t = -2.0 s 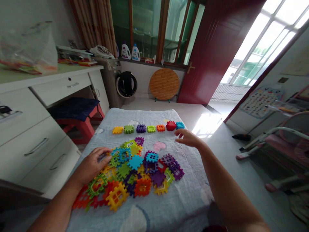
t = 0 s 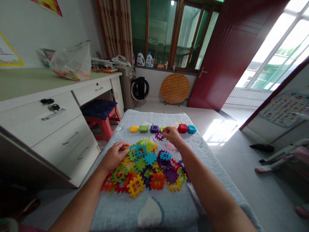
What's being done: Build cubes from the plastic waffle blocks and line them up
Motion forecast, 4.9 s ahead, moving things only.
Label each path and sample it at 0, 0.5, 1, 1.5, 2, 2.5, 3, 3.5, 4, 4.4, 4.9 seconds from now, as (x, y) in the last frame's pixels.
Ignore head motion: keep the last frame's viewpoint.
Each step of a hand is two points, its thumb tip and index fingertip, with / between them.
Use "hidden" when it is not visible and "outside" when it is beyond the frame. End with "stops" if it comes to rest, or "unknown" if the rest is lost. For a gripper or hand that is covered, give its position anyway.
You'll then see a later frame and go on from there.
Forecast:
purple lattice waffle tile: hidden hidden (181, 149) (171, 145) (170, 146) (171, 146) (139, 132) (123, 131) stops
purple patterned waffle tile: (159, 136) (171, 144) (181, 146) (171, 143) (170, 144) (172, 144) (139, 131) (123, 129) stops
left hand: (129, 150)/(129, 147) (130, 150)/(130, 147) (130, 149)/(129, 146) (132, 144)/(132, 138) (169, 149)/(170, 140) (169, 150)/(168, 146) (141, 137)/(141, 130) (123, 136)/(124, 129) (121, 133)/(126, 129) (120, 133)/(124, 131) (120, 134)/(127, 122)
right hand: (164, 136)/(163, 134) (170, 149)/(171, 141) (183, 152)/(180, 144) (172, 149)/(171, 137) (182, 140)/(180, 134) (183, 142)/(180, 138) stops

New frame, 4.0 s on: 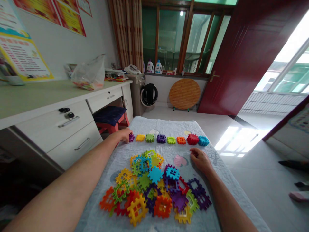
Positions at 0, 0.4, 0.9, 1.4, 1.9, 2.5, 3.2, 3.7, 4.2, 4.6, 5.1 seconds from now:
dark purple frame tile: (195, 184) (195, 184) (195, 184) (195, 184) (195, 184) (191, 176) (183, 165) (171, 138) (161, 137) stops
left hand: (127, 142)/(132, 137) (126, 142)/(131, 139) (126, 142)/(133, 130) (132, 153)/(137, 146) (132, 157)/(133, 156) (131, 158)/(133, 155) (132, 159)/(133, 156) (134, 161)/(134, 159) stops
right hand: (193, 155)/(190, 151) (193, 155)/(189, 152) (193, 156)/(190, 152) (194, 156)/(190, 152) (193, 161)/(190, 155) (193, 174)/(188, 168) (187, 173)/(182, 161) (171, 143)/(171, 136) (162, 141)/(162, 135) (160, 153)/(161, 148) (157, 176)/(158, 161)

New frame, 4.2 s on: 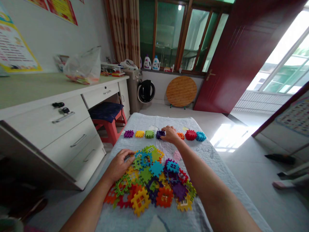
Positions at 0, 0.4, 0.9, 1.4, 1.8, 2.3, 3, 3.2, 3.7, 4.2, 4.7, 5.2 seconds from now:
solid light blue tile: (157, 169) (157, 169) (159, 164) (172, 163) (178, 151) (183, 151) (184, 153) (183, 153) (201, 138) (200, 133) stops
light blue window tile: (173, 166) (173, 166) (173, 166) (173, 165) (178, 153) (183, 152) (184, 155) (183, 154) (202, 139) (200, 134) (202, 135) hidden
right hand: (161, 137)/(161, 132) (161, 148)/(161, 143) (158, 170)/(159, 156) (174, 170)/(171, 161) (178, 160)/(177, 149) (182, 156)/(182, 146) (185, 160)/(182, 146) (184, 160)/(182, 145) (203, 145)/(200, 133) (203, 137)/(199, 127) (203, 137)/(200, 125) (178, 185)/(174, 170)

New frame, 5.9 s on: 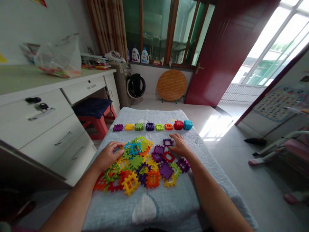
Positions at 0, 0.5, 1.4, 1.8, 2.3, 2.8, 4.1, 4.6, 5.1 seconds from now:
dark purple frame tile: (168, 142) (156, 124) (150, 124) stops
red frame tile: (168, 157) (168, 157) (168, 157) (168, 157) (168, 157) (168, 154) (183, 122) (179, 121) (179, 122)
right hand: (170, 147)/(168, 137) (156, 128)/(156, 122) (153, 129)/(150, 119) (153, 128)/(150, 117) (176, 146)/(173, 143) (169, 159)/(167, 153) (183, 127)/(181, 120) (181, 124)/(178, 118) (180, 142)/(177, 138)

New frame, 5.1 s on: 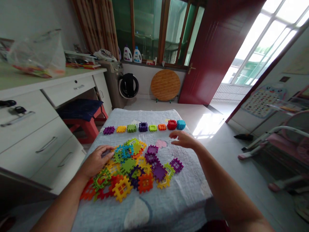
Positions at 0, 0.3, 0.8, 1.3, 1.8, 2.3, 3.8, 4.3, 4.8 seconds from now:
solid purple tile: (153, 150) (153, 150) (159, 145) (160, 145) (161, 146) (161, 145) (158, 145) (156, 141) (108, 129)
purple cutout waffle tile: (151, 158) (151, 158) (151, 158) (148, 154) (162, 143) (163, 144) (158, 144) (156, 139) (108, 127)
left hand: (114, 153)/(114, 150) (114, 153)/(114, 150) (114, 153)/(114, 149) (114, 153)/(113, 150) (114, 152)/(114, 150) (114, 153)/(114, 149) (156, 151)/(158, 143) (154, 146)/(155, 138) (106, 133)/(108, 126)
right hand: (174, 142)/(170, 139) (162, 156)/(157, 150) (163, 142)/(159, 144) (148, 162)/(147, 153) (164, 138)/(164, 143) (163, 150)/(164, 139) (173, 137)/(172, 133) (172, 140)/(170, 138) (171, 140)/(170, 138)

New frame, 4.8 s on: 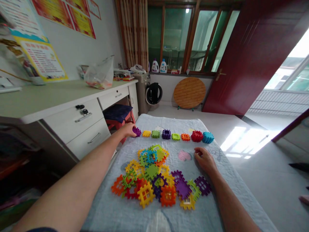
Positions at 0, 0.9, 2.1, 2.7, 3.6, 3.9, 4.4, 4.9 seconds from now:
lime green tile: hidden hidden hidden (161, 152) (161, 152) (161, 152) (169, 150) (183, 155)
left hand: (135, 135)/(136, 130) (134, 137)/(139, 129) (140, 142)/(143, 132) (134, 149)/(137, 142) (146, 156)/(149, 149) (147, 158)/(148, 154) (143, 151)/(143, 150) (141, 152)/(141, 149)
right hand: (196, 154)/(194, 150) (196, 154)/(194, 150) (197, 154)/(194, 151) (196, 155)/(194, 151) (187, 158)/(183, 154) (177, 163)/(168, 156) (174, 152)/(171, 151) (187, 152)/(185, 146)

